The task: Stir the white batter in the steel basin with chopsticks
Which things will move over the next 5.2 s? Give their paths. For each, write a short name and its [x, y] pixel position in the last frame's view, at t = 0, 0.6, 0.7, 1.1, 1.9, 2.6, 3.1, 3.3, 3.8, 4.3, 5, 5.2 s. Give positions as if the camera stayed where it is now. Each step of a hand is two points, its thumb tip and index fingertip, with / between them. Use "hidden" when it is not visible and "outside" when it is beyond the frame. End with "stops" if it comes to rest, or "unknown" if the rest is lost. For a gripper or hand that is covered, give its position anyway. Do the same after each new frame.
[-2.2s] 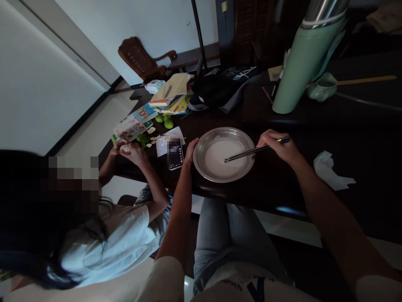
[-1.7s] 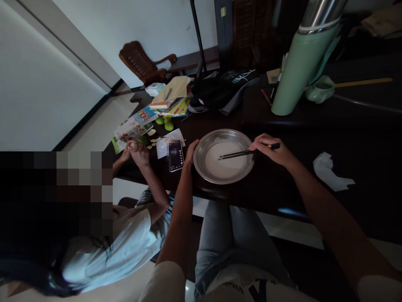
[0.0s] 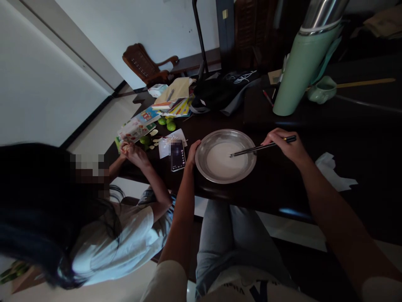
pair of dark chopsticks: [263, 147] [250, 152] [258, 146] [256, 146] [257, 147] [252, 148] [263, 146] [249, 151] [258, 145] [253, 151] [254, 150] [252, 146]
right hand: [266, 135]/[262, 146] [257, 143]/[254, 150] [262, 137]/[258, 147] [260, 137]/[257, 146] [261, 138]/[258, 147] [258, 140]/[255, 148] [264, 134]/[261, 146] [255, 143]/[253, 150] [260, 136]/[257, 146] [258, 139]/[255, 148] stops

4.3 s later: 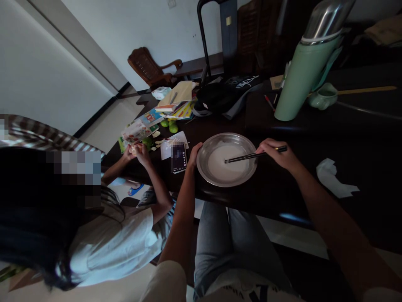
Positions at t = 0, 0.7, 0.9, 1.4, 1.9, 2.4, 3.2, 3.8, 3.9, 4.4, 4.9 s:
pair of dark chopsticks: [256, 155] [257, 154] [254, 151] [260, 153] [250, 154] [255, 151] [258, 150] [248, 155] [256, 150] [254, 157] [245, 158]
right hand: [260, 144]/[257, 153] [260, 143]/[258, 153] [259, 144]/[257, 151] [262, 141]/[259, 152] [257, 147]/[254, 153] [259, 144]/[256, 152] [260, 142]/[257, 150] [254, 150]/[252, 155] [259, 144]/[257, 151] [257, 145]/[254, 155] [251, 151]/[249, 157]

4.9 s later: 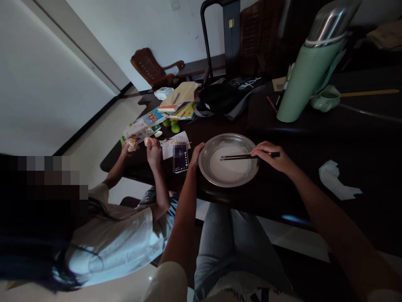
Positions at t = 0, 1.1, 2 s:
pair of dark chopsticks: [251, 156] [253, 157] [265, 150]
right hand: [257, 150]/[255, 155] [260, 147]/[257, 155] [268, 140]/[265, 150]

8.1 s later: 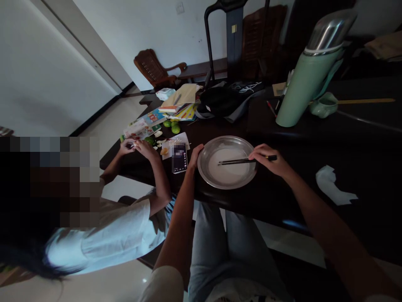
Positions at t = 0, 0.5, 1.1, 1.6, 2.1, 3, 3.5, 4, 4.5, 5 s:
pair of dark chopsticks: [247, 160] [261, 156] [268, 162] [256, 162] [251, 154] [260, 151] [247, 155] [252, 149] [257, 152] [245, 155]
right hand: [255, 153]/[252, 159] [266, 148]/[262, 157] [275, 149]/[270, 160] [265, 152]/[260, 160] [259, 147]/[255, 155] [263, 141]/[259, 152] [256, 145]/[253, 153] [258, 142]/[254, 151] [260, 141]/[257, 152] [255, 146]/[252, 153]

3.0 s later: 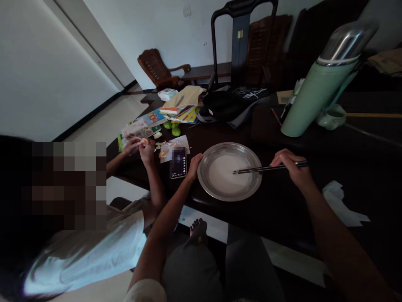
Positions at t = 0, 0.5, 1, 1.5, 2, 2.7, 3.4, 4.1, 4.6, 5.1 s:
pair of dark chopsticks: [270, 168] [255, 171] [261, 164] [266, 169] [252, 170] [254, 170] [257, 170] [263, 170] [255, 168] [267, 169]
right hand: [274, 157]/[268, 168] [266, 161]/[261, 169] [268, 158]/[262, 166] [271, 157]/[266, 169] [264, 162]/[260, 169] [265, 161]/[260, 169] [267, 160]/[262, 168] [270, 159]/[265, 169] [265, 161]/[261, 168] [270, 157]/[265, 168]

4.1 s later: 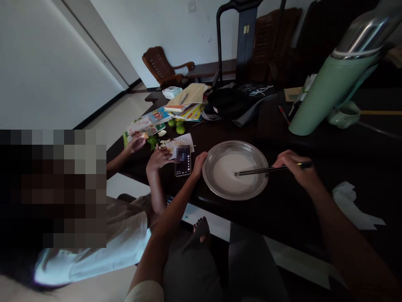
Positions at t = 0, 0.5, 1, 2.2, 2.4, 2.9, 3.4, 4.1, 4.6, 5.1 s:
pair of dark chopsticks: [273, 169] [264, 166] [277, 168] [261, 170] [261, 165] [263, 166] [252, 168] [266, 166] [255, 166] [260, 163]
left hand: [209, 151]/[205, 161] [209, 152]/[205, 161] [207, 151]/[203, 161] [204, 151]/[200, 160] [204, 151]/[199, 160] [203, 151]/[198, 159] [202, 150]/[198, 159] [203, 150]/[199, 159] [203, 151]/[200, 158] [204, 179]/[204, 180]
right hand: [281, 157]/[275, 168] [275, 160]/[270, 167] [280, 155]/[275, 167] [269, 158]/[265, 168] [268, 157]/[264, 166] [268, 154]/[263, 165] [260, 158]/[258, 166] [273, 153]/[268, 165] [264, 158]/[260, 165] [267, 155]/[263, 163]

